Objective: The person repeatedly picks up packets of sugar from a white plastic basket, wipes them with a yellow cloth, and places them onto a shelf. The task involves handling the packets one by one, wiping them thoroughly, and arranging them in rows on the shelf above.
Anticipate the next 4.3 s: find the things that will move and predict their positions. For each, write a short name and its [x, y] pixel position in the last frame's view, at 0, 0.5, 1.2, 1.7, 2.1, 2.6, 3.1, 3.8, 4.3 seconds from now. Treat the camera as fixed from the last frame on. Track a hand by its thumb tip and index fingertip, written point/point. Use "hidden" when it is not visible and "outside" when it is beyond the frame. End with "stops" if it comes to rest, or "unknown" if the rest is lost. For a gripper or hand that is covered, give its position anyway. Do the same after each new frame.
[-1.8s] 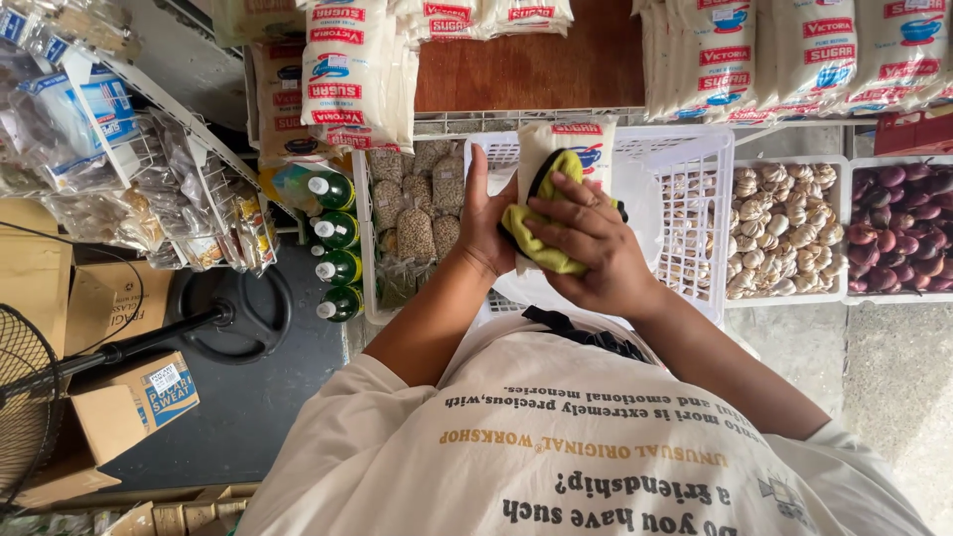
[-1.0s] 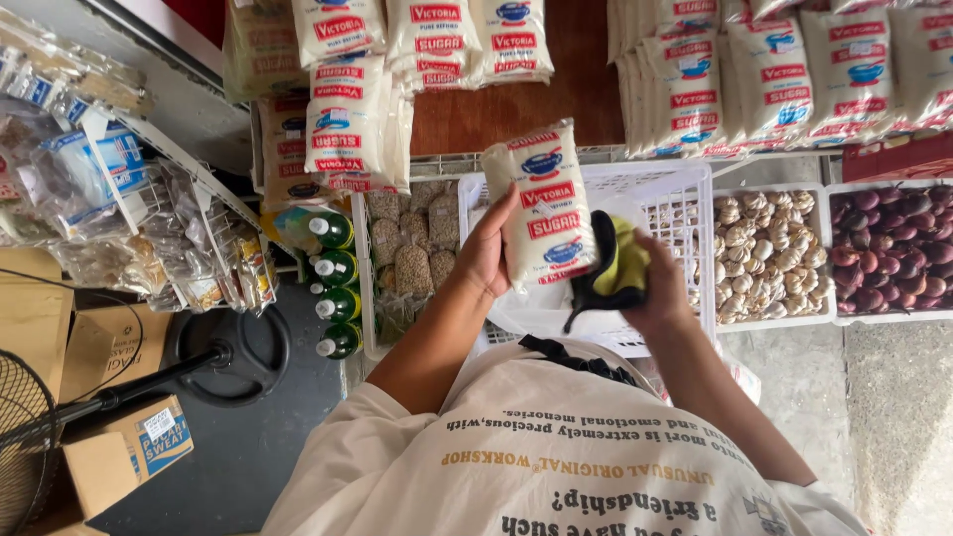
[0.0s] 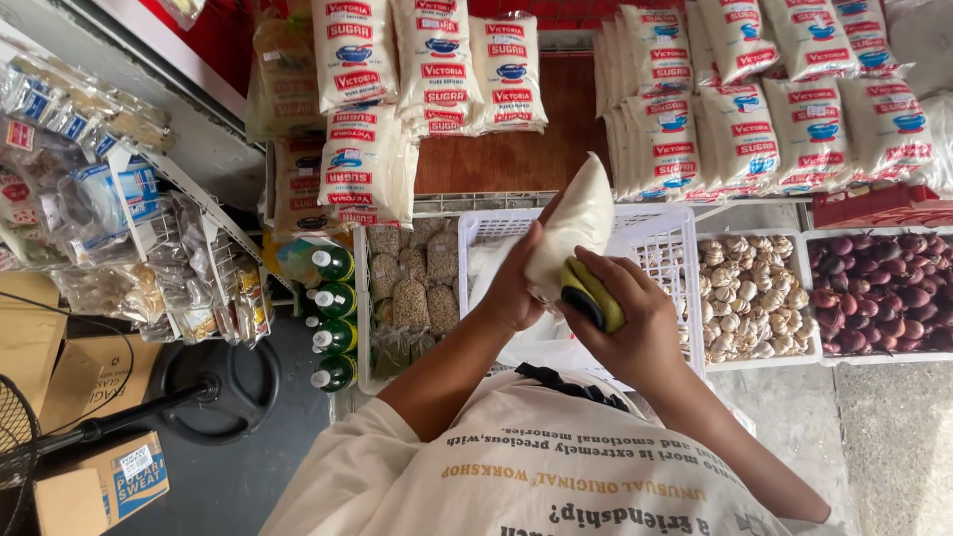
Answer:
white Victoria sugar packet: [573, 231] [581, 240] [556, 270] [551, 269] [557, 285] [544, 230] [564, 163] [516, 46] [507, 51]
yellow cloth with black trim: [593, 293] [540, 270] [665, 226] [642, 306] [644, 290] [606, 298] [589, 227] [568, 70] [557, 91]
left hand: [525, 240]/[573, 228] [505, 238]/[543, 225] [564, 274]/[586, 242] [561, 262]/[580, 236] [540, 248]/[568, 235] [521, 233]/[555, 224] [547, 186]/[530, 138] [515, 86]/[489, 5] [513, 81]/[504, 5]
right hand: [562, 309]/[587, 250] [506, 317]/[493, 270] [681, 215]/[668, 200] [645, 294]/[637, 257] [633, 295]/[634, 267] [603, 280]/[619, 237] [574, 190]/[574, 175] [534, 32]/[527, 26] [533, 36]/[524, 28]

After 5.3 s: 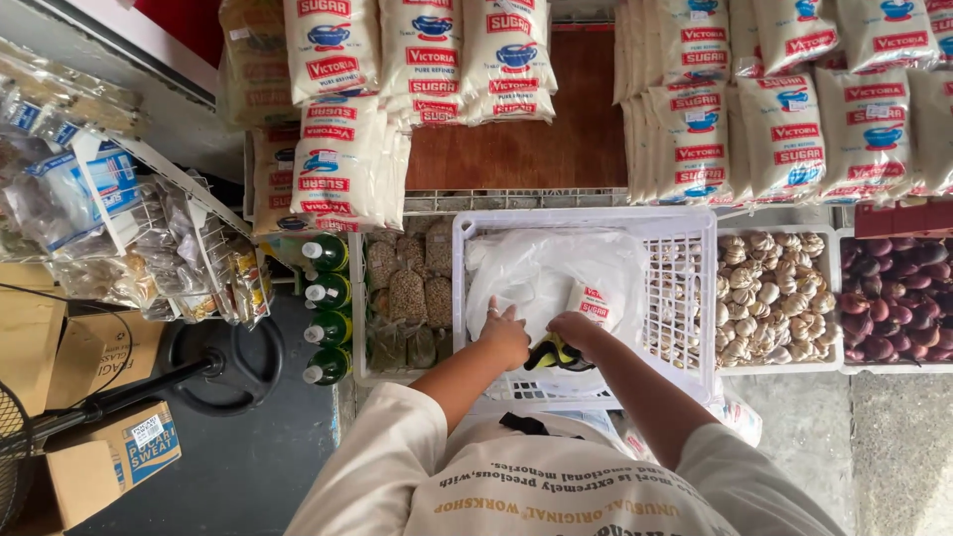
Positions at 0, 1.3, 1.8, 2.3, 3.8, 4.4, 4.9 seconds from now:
white Victoria sugar packet: [591, 308] [579, 328] [539, 312] [541, 287] [504, 253] [551, 313] [564, 311]
yellow cloth with black trim: [557, 353] [592, 292] [590, 312] [580, 324] [590, 341] [666, 308] [582, 379]
left hand: [523, 355]/[525, 345] [549, 364]/[541, 348] [539, 301]/[526, 286] [538, 303]/[536, 286] [475, 265]/[511, 249] [520, 296]/[557, 299] [493, 285]/[523, 249]
right hand: [547, 328]/[545, 333] [572, 329]/[567, 327] [550, 317]/[554, 293] [563, 293]/[560, 287] [603, 355]/[609, 326] [594, 299]/[590, 271] [570, 361]/[566, 350]

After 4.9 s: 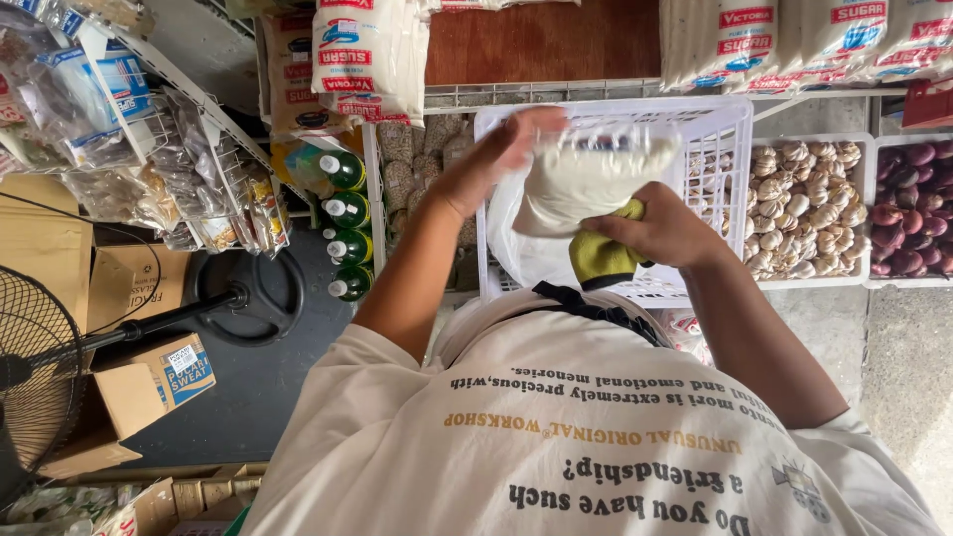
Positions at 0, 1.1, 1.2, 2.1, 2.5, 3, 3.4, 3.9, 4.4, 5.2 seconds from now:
white Victoria sugar packet: [590, 176] [543, 150] [538, 138] [535, 152] [540, 149] [563, 135] [539, 68] outside outside outside
yellow cloth with black trim: [606, 247] [544, 140] [551, 164] [622, 221] [607, 236] stops
left hand: [521, 128]/[548, 116] [494, 101]/[565, 104] [485, 91]/[561, 95] [472, 113]/[526, 112] [482, 108]/[537, 106] [534, 108]/[542, 87] [492, 88]/[461, 52] outside outside [512, 99]/[555, 118]
right hand: [595, 227]/[590, 222] [536, 185]/[523, 139] [542, 208]/[526, 165] [614, 231]/[614, 209] [618, 198]/[622, 194] [548, 164]/[568, 114] [552, 59]/[541, 39] outside outside [542, 216]/[540, 153]

